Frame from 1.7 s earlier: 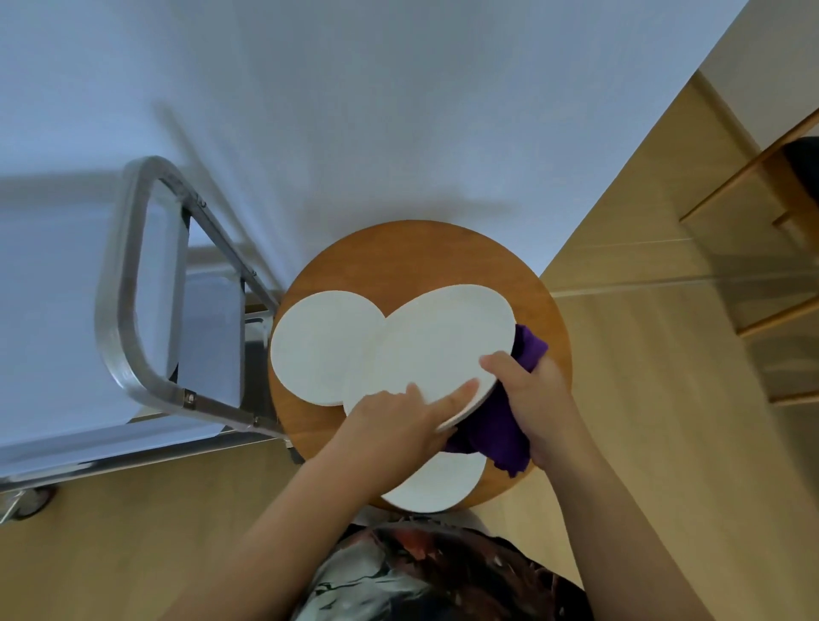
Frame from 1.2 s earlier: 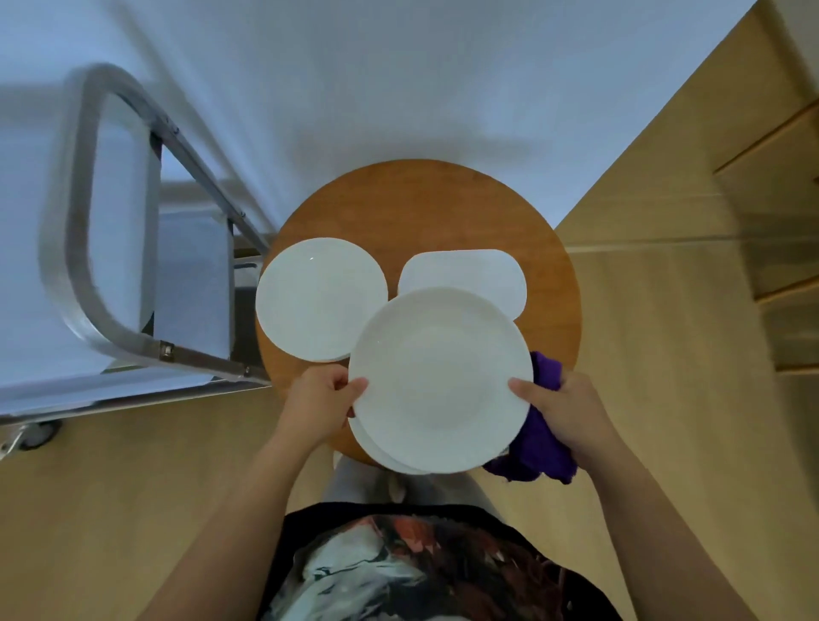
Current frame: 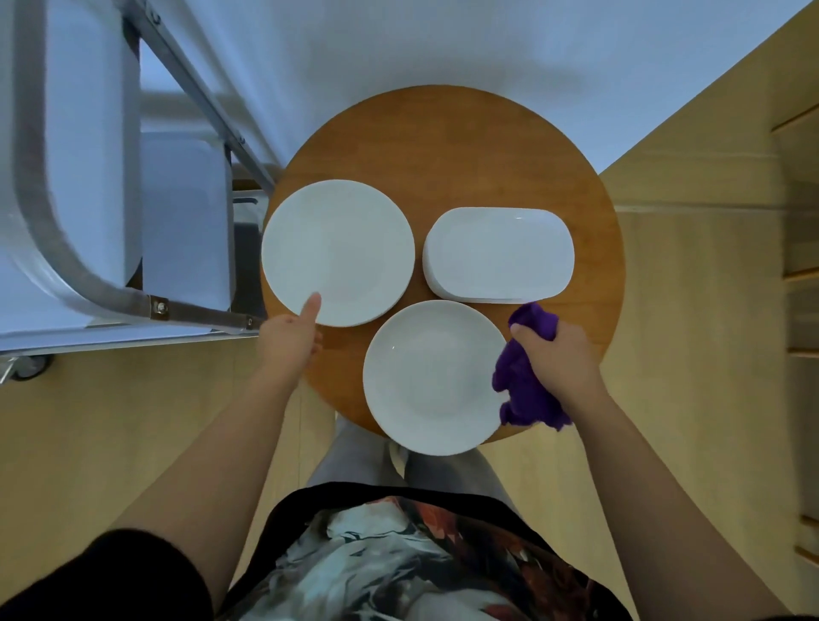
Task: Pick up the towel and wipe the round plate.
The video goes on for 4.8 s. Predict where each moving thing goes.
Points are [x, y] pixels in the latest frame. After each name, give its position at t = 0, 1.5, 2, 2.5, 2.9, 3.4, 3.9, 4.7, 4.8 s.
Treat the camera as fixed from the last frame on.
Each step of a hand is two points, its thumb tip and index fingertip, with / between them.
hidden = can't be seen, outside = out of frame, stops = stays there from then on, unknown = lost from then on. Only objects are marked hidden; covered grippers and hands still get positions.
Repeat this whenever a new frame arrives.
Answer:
purple towel: [526, 369] [413, 328] [438, 295] [477, 253] [410, 298] [488, 332] [434, 351] [432, 321] [408, 336]
round white plate: [338, 252] [326, 244] [344, 255] [440, 298] [449, 287] [441, 308] [476, 363] [461, 285] [458, 281]
left hand: [314, 293]/[316, 327] [283, 286]/[274, 298] [269, 252]/[290, 241] [372, 275]/[390, 261] [358, 268]/[393, 259] [356, 267]/[375, 253] [421, 281]/[446, 285] [373, 267]/[402, 263] [370, 265]/[399, 268]
right hand: [513, 325]/[522, 334] [411, 282]/[416, 282] [453, 276]/[456, 262] [440, 245]/[470, 231] [383, 312]/[369, 276] [501, 331]/[506, 351] [430, 356]/[406, 312] [417, 341]/[429, 315] [401, 358]/[398, 327]

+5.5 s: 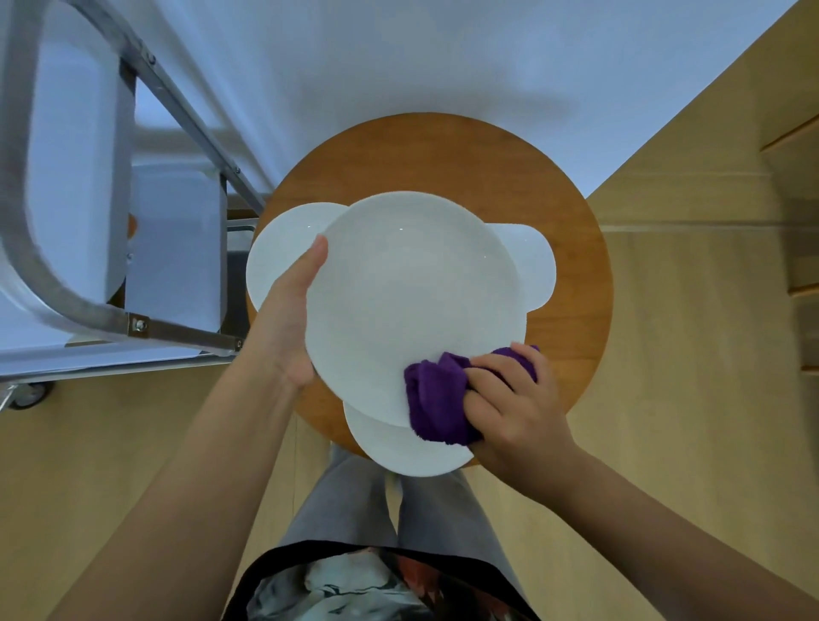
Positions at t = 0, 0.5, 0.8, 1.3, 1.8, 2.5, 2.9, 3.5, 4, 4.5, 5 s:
purple towel: [450, 394] [529, 412] [522, 391] [409, 311] [483, 284] [515, 311] [488, 339] [484, 279] [404, 257] [474, 364] [542, 424]
round white plate: [416, 310] [419, 323] [387, 322] [382, 352] [382, 317] [423, 363] [414, 290] [418, 308] [391, 298] [389, 326] [448, 349]
left hand: [322, 236]/[354, 237] [320, 306]/[357, 293] [329, 318]/[338, 285] [395, 360]/[411, 334] [332, 337]/[351, 282] [354, 280]/[403, 280] [395, 257]/[402, 235] [408, 307]/[418, 273] [375, 266]/[397, 255] [379, 317]/[389, 292] [483, 440]/[498, 363]
right hand: [464, 393]/[462, 391] [505, 389]/[484, 338] [503, 361]/[504, 358] [381, 324]/[383, 253] [452, 300]/[459, 249] [478, 300]/[476, 281] [488, 284]/[478, 311] [489, 221]/[473, 257] [394, 278]/[386, 281] [473, 357]/[474, 377] [509, 363]/[513, 355]

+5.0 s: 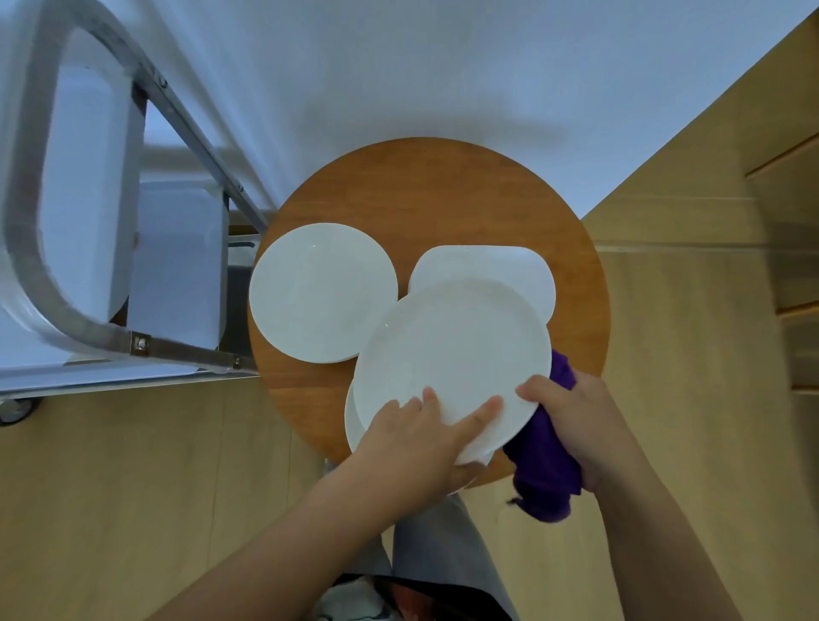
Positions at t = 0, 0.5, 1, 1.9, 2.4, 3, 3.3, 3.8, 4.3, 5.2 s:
purple towel: [546, 448] [519, 458] [511, 435] [384, 344] [365, 342] [392, 307] [484, 303] [431, 368] [458, 376] [411, 400]
round white plate: [452, 371] [427, 394] [414, 399] [454, 513] stops
round white plate: [322, 292] [322, 292] [322, 292] [322, 292] [314, 288] [326, 278] [414, 332] [452, 324] [458, 385] [432, 337]
left hand: [487, 464]/[502, 386] [357, 393]/[349, 401] [343, 403]/[340, 414] [283, 329]/[279, 354] [266, 315]/[255, 303] [244, 281]/[276, 266] [326, 322]/[369, 303] [371, 321]/[408, 318] [392, 334]/[429, 336] [354, 335]/[382, 337]
right hand: [513, 386]/[517, 378] [486, 416]/[498, 412] [494, 423]/[509, 418] [371, 324]/[384, 316] [364, 309]/[372, 301] [388, 298]/[427, 272] [429, 263]/[470, 231] [399, 367]/[389, 383] [450, 401]/[450, 396] [372, 445]/[374, 384]

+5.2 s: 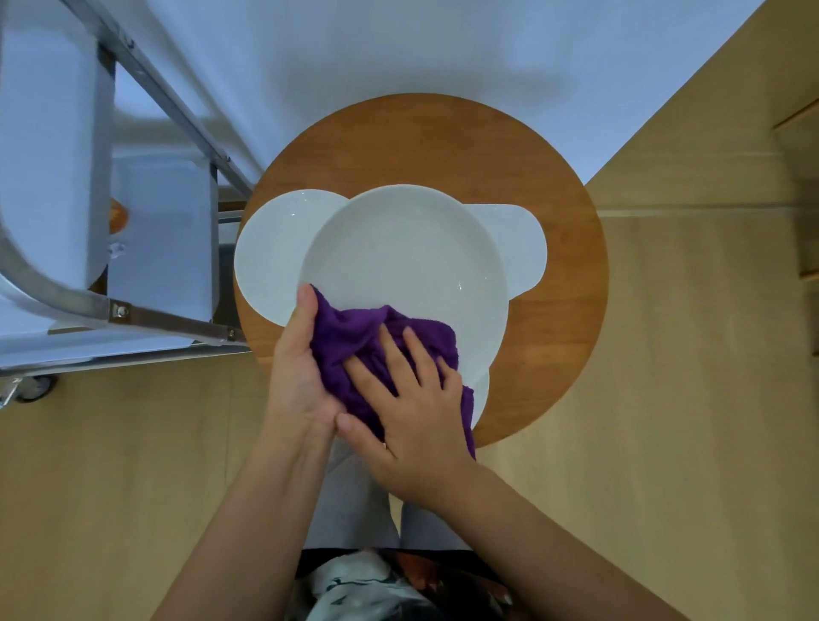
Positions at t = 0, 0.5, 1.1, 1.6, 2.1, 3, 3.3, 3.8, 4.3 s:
purple towel: [381, 359] [422, 413] [508, 385] [380, 281] [450, 286] [484, 324] [454, 351] [450, 304] [399, 312]
round white plate: [403, 294] [391, 349] [407, 322] [355, 332] [363, 309] [390, 340] [386, 309] [387, 330] [368, 315]
left hand: [316, 291]/[352, 296] [302, 266]/[344, 277] [286, 289]/[319, 307] [293, 245]/[314, 309] [230, 248]/[283, 307] [315, 271]/[341, 255] [368, 284]/[367, 279] [358, 316]/[371, 284] [349, 281]/[370, 264]
right hand: [339, 403]/[344, 343] [431, 433]/[410, 415] [487, 345]/[478, 308] [371, 343]/[343, 224] [405, 300]/[452, 192] [455, 291]/[455, 285] [437, 314]/[440, 302] [433, 247]/[422, 241] [367, 308]/[367, 250]

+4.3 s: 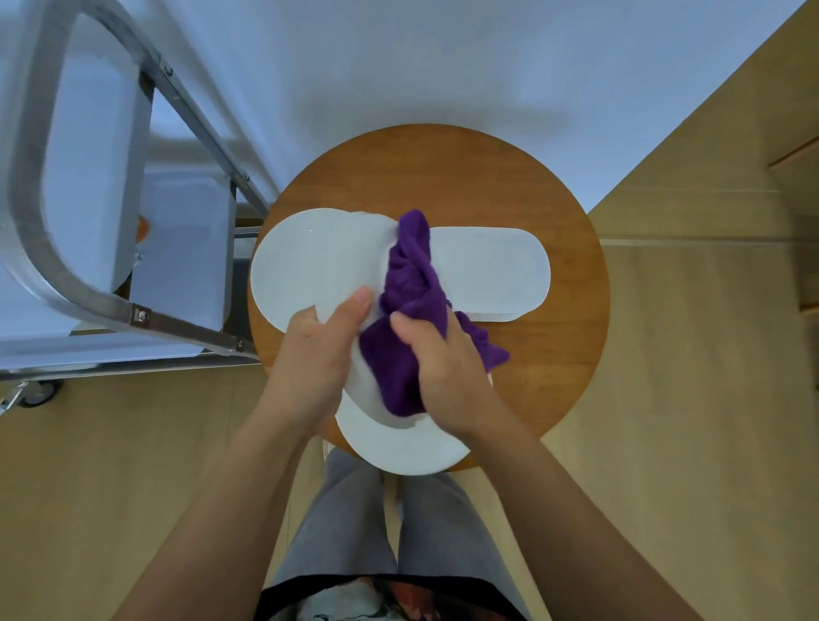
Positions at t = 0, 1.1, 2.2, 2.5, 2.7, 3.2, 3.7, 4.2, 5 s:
purple towel: [412, 320] [486, 313] [577, 382] [604, 360] [586, 344] [493, 376] [516, 380] [492, 382] [389, 308]
round white plate: [384, 320] [420, 347] [453, 332] [468, 346] [477, 331] [441, 359] [411, 390] [411, 390] [419, 409]
left hand: [368, 288]/[385, 276] [392, 326]/[409, 310] [366, 324]/[400, 307] [387, 327]/[413, 331] [393, 331]/[415, 356] [390, 384]/[394, 358] [350, 412]/[362, 387] [341, 396]/[334, 391] [288, 307]/[286, 337]
right hand: [383, 315]/[384, 262] [457, 321]/[455, 281] [554, 348]/[541, 330] [541, 369]/[544, 326] [502, 368]/[534, 325] [443, 449]/[452, 429] [486, 369]/[500, 362] [468, 371]/[480, 366] [350, 293]/[382, 268]

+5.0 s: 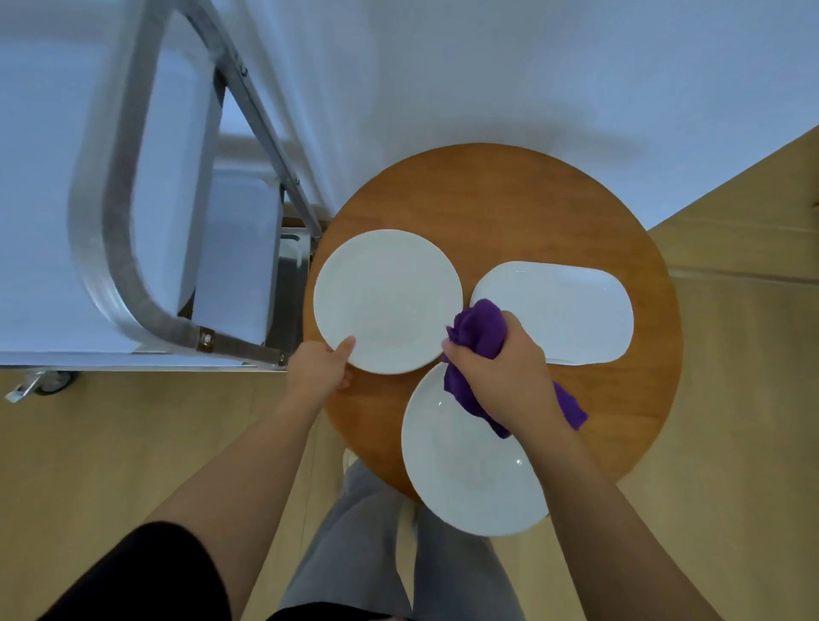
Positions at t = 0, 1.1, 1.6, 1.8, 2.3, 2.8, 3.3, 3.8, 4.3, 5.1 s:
purple towel: [484, 359] [477, 287] [494, 303] [478, 301] [470, 409] [566, 395] [472, 444] [544, 377] [502, 383] [653, 527]
round white plate: [388, 301] [363, 289] [440, 337] [484, 362] [496, 360] [526, 412] [517, 457] [535, 387] [540, 358] [574, 407]
left hand: [349, 332]/[345, 365] [290, 260]/[315, 267] [344, 324]/[384, 311] [388, 327]/[427, 328] [391, 335]/[430, 345] [435, 341]/[464, 350] [460, 346]/[471, 369] [435, 308]/[461, 328] [442, 323]/[485, 341] [489, 300]/[506, 320]
right hand: [441, 338]/[478, 313] [510, 222]/[504, 225] [458, 313]/[505, 270] [439, 300]/[471, 258] [459, 407]/[437, 418] [570, 415]/[538, 402] [471, 454]/[440, 405] [522, 393]/[548, 346] [483, 399]/[488, 354] [613, 540]/[628, 519]

